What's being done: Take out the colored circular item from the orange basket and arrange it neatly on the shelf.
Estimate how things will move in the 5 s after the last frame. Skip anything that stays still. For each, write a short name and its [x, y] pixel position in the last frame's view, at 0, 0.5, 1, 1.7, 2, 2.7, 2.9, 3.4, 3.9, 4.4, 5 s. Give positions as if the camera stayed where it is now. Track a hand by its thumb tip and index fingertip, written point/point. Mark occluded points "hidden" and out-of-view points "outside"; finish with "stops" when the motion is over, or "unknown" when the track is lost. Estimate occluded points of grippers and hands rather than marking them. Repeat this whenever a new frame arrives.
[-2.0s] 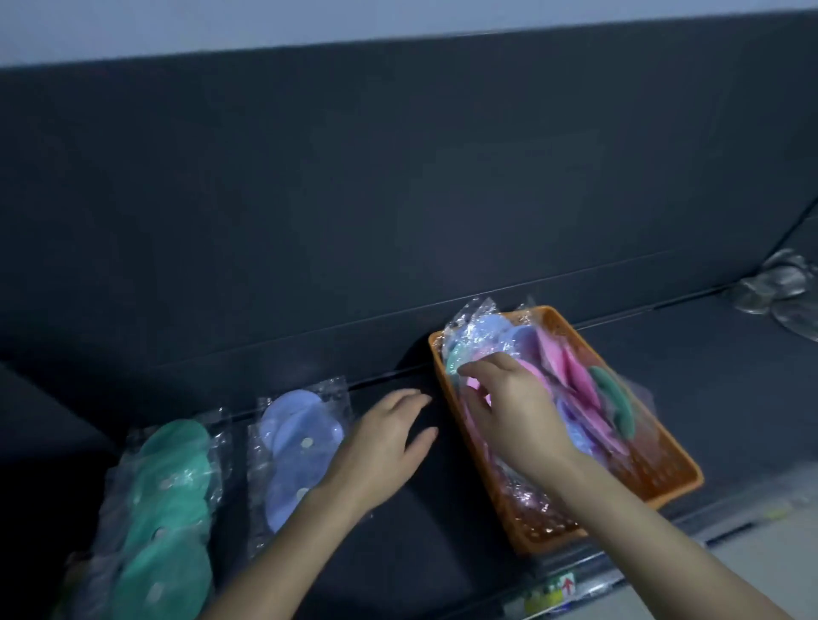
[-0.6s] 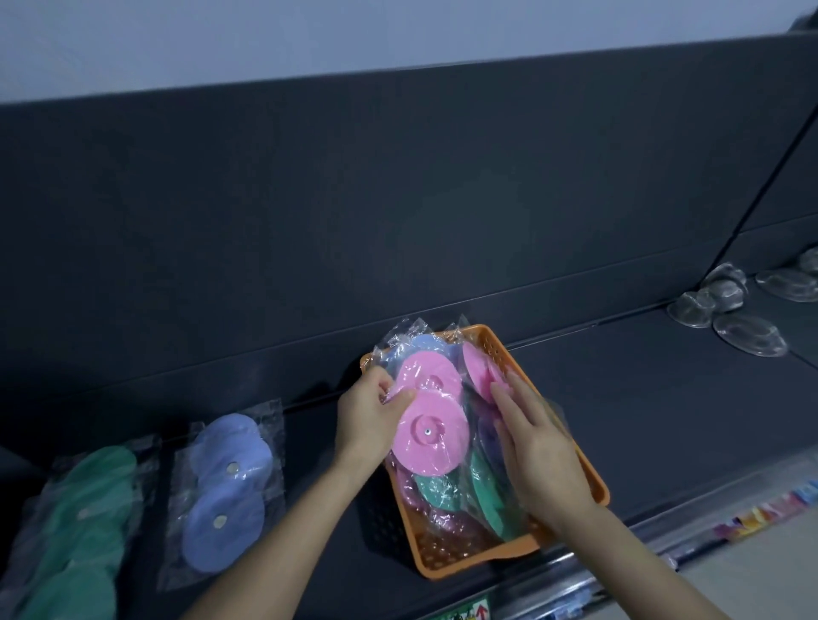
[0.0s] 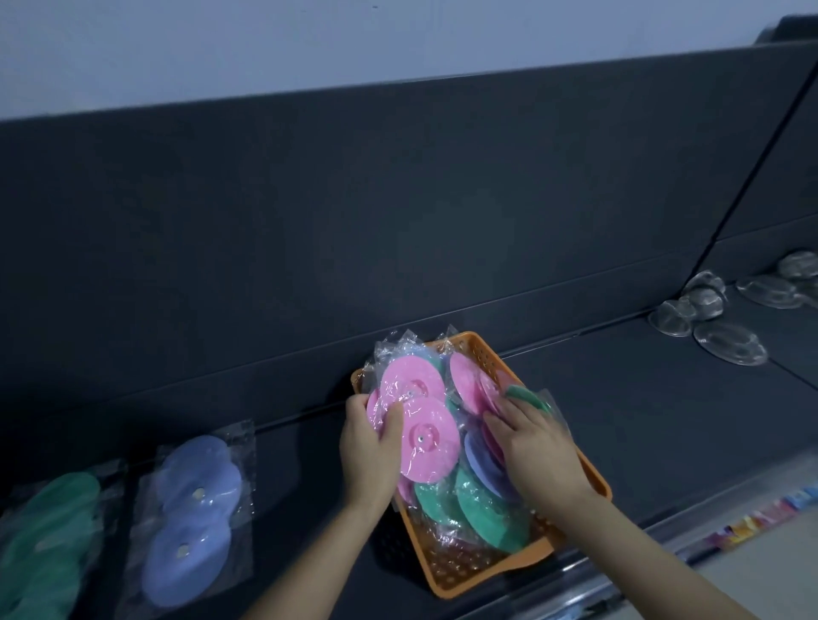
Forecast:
orange plastic basket: [483, 463] [483, 463] [483, 463] [533, 438] [544, 431] [592, 415] stops
pink round lid in wrapper: [426, 440] [486, 414] [461, 392] [290, 459] [329, 476] [356, 479] [313, 451] [290, 463] [286, 459] [245, 453] [282, 466]
pink round lid in wrapper: [412, 382] [461, 357] [424, 329] [295, 400] [334, 426] [347, 436] [357, 443] [416, 414] stops
pink round lid in wrapper: hidden hidden [457, 444] [343, 486] [364, 520] [376, 520] [368, 512] [405, 495] [440, 479] stops
pink round lid in wrapper: hidden hidden hidden hidden hidden [306, 483] [320, 498] [320, 498] [320, 498] [323, 469] [309, 432]
green round lid in wrapper: hidden hidden [472, 332] [339, 403] [372, 441] [433, 410] stops
left hand: [395, 403]/[385, 406] [460, 374]/[447, 374] [409, 355]/[405, 360] [273, 431]/[278, 434] [310, 449]/[308, 461] [364, 504]/[362, 448] [312, 468]/[313, 459] [279, 481]/[283, 463] [267, 460]/[265, 475] [220, 453]/[230, 460] [262, 453]/[273, 460]
right hand: [489, 436]/[491, 432] [535, 408]/[527, 408] [457, 401]/[467, 346] [410, 444]/[402, 413] [442, 435]/[433, 401] [440, 485]/[412, 443] [394, 525]/[383, 454] [374, 514]/[347, 473] [373, 526]/[364, 469] [344, 476]/[344, 444] [378, 423]/[368, 405]

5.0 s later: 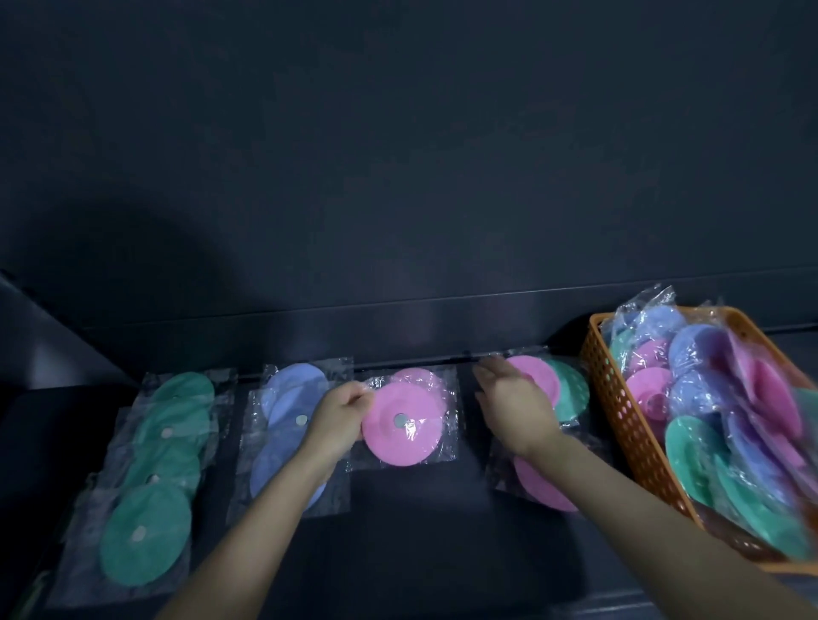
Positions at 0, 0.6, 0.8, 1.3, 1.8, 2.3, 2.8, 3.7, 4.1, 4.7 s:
pink round lid in wrapper: [403, 423] [419, 413] stops
pink round lid in wrapper: [533, 381] [520, 383] [512, 358] [427, 473] [424, 471] [429, 454] [422, 449] stops
pink round lid in wrapper: [550, 479] [550, 479] [550, 479] [550, 479] [550, 479] [550, 479] [550, 479] [553, 477] [452, 459] [441, 509]
green round lid in wrapper: [567, 390] [567, 390] [567, 390] [567, 390] [567, 390] [567, 390] [567, 390] [567, 390] [567, 390] [555, 412]
left hand: [367, 397]/[378, 407] [366, 410]/[372, 384] [367, 414]/[367, 379] [369, 410]/[369, 385] [399, 429]/[395, 392] [400, 428]/[401, 386] [493, 455]/[500, 428] [532, 426]/[539, 429] [419, 423]/[435, 443] [386, 466]/[394, 442]
right hand: [483, 391]/[474, 369] [528, 404]/[518, 374] [543, 367]/[528, 364] [473, 451]/[464, 455] [425, 489]/[422, 429] [438, 465]/[422, 409] [556, 424]/[559, 392] [585, 460]/[567, 447] [577, 438]/[576, 433] [544, 449]/[554, 423]

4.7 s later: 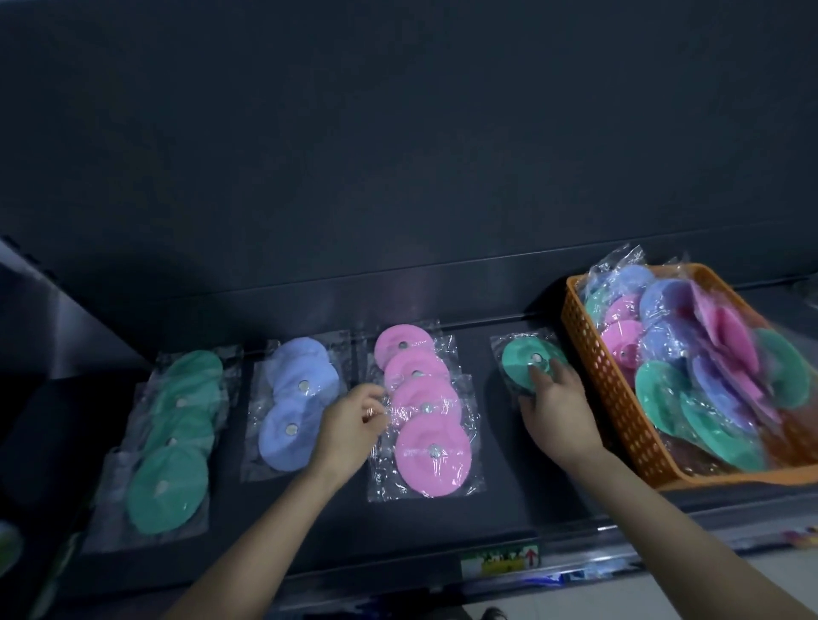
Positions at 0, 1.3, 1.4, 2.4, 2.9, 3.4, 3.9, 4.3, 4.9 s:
green round lid in wrapper: [533, 362] [453, 392] [434, 411] [143, 506] [134, 531] [127, 535] [121, 535] [135, 524] [135, 524]
left hand: [382, 419]/[389, 398] [412, 425]/[394, 391] [408, 433]/[383, 387] [114, 507]/[102, 506] [134, 511]/[105, 468] [136, 473]/[117, 437] [146, 461]/[128, 425] [214, 440]/[217, 404] [293, 401]/[291, 349]
right hand: [527, 400]/[536, 377] [477, 384]/[465, 376] [457, 398]/[442, 393] [206, 485]/[212, 453] [164, 540]/[180, 463] [149, 523]/[194, 431] [150, 506]/[185, 433] [283, 446]/[295, 399] [290, 450]/[315, 384]

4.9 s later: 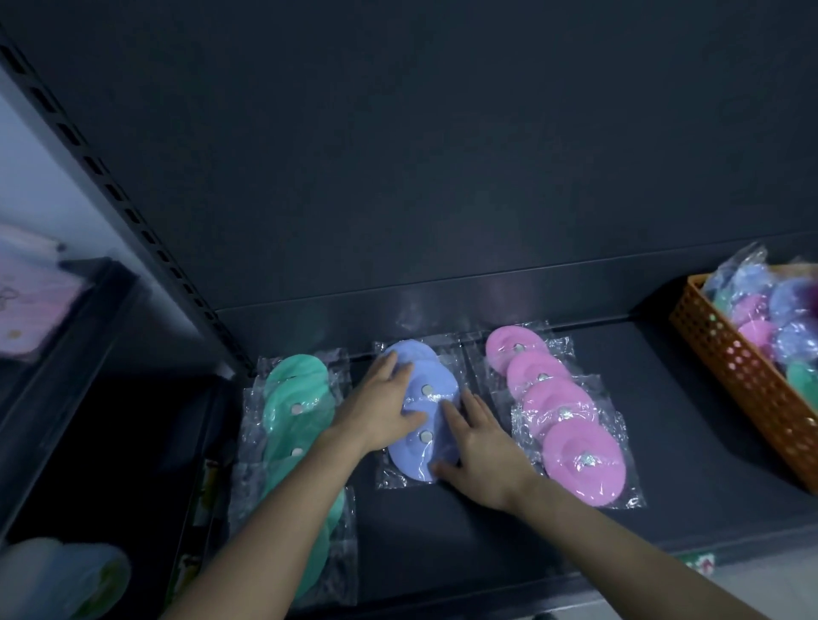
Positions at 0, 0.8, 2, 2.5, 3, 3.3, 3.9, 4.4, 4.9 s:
green round lid in wrapper: [809, 394] [809, 394] [809, 394] [809, 394] [809, 394] [809, 394] outside outside [800, 309]
left hand: [422, 408]/[408, 353] [504, 402]/[488, 369] [610, 402]/[598, 372] [767, 403]/[761, 375] outside/[816, 358] outside/[808, 355] outside outside [783, 330]/[800, 293]
right hand: [428, 459]/[440, 389] [565, 464]/[579, 401] [713, 427]/[707, 430] outside outside outside outside outside outside

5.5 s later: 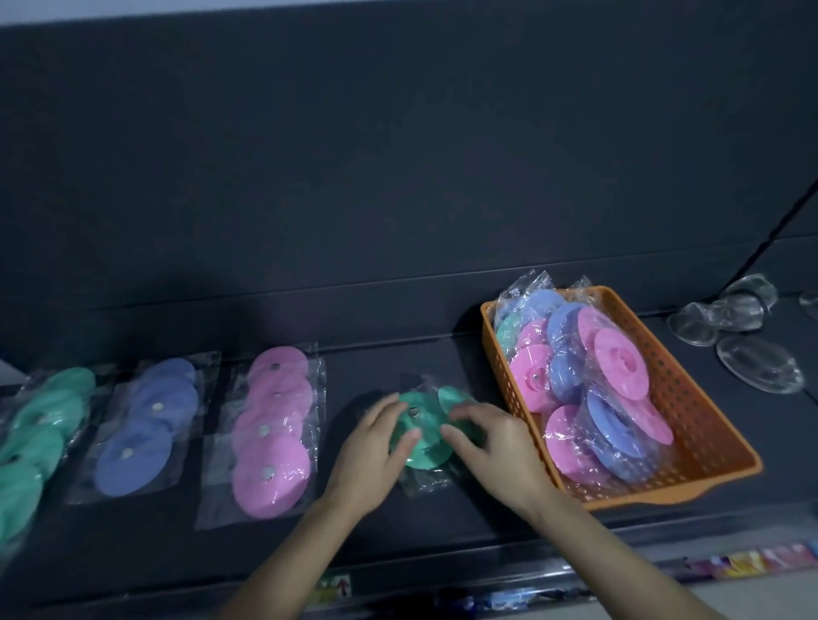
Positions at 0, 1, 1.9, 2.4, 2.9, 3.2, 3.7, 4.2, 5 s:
green round lid in wrapper: [428, 441] [392, 420] [379, 367] [381, 358] stops
green round lid in wrapper: [418, 422] [362, 368] [314, 374] [387, 389] [391, 395] [391, 387] stops
green round lid in wrapper: [460, 412] [473, 403] [473, 403] [460, 405] [457, 438] [435, 431] [393, 430] stops
left hand: [418, 430]/[405, 395] [338, 369]/[329, 363] [290, 374]/[287, 368] [357, 386]/[357, 374] [358, 390]/[351, 382] [356, 398]/[349, 378] [341, 397]/[332, 367] [353, 397]/[351, 380] [543, 379]/[532, 338]
right hand: [446, 429]/[448, 416] [417, 440]/[406, 421] [387, 388]/[373, 352] [459, 423]/[454, 388] [453, 451]/[471, 402] [440, 434]/[436, 380] [397, 428]/[391, 381] [391, 449]/[388, 391] [598, 392]/[608, 355]

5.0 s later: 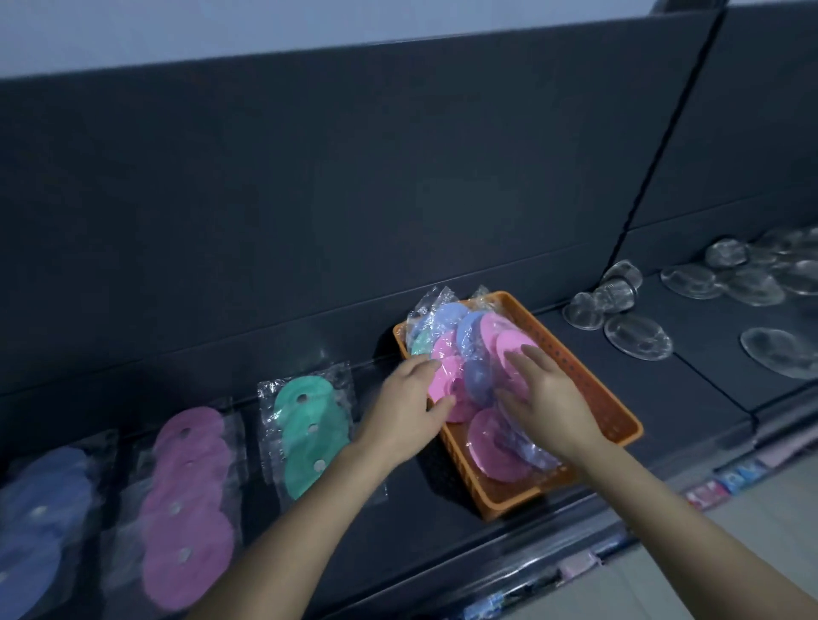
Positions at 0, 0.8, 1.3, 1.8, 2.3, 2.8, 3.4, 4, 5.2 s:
blue round lid in wrapper: [512, 417] [512, 417] [520, 423] [494, 365] [390, 377] [204, 484] outside outside outside
bunch of wrapped pink lids: [511, 350] [506, 357] [535, 353] [549, 316] [456, 313] [304, 406] [182, 509] [173, 540] [169, 556]
left hand: [451, 391]/[437, 353] [482, 418]/[475, 407] [495, 433]/[513, 401] [454, 356]/[462, 372] [342, 377]/[355, 385] [165, 496]/[168, 499] outside outside [140, 576]/[130, 528]
right hand: [503, 392]/[507, 355] [510, 395]/[515, 365] [550, 370]/[534, 359] [549, 320]/[546, 314] [455, 316]/[454, 307] [305, 406]/[313, 410] [185, 499]/[189, 500] [177, 528]/[184, 513] [146, 567]/[172, 531]

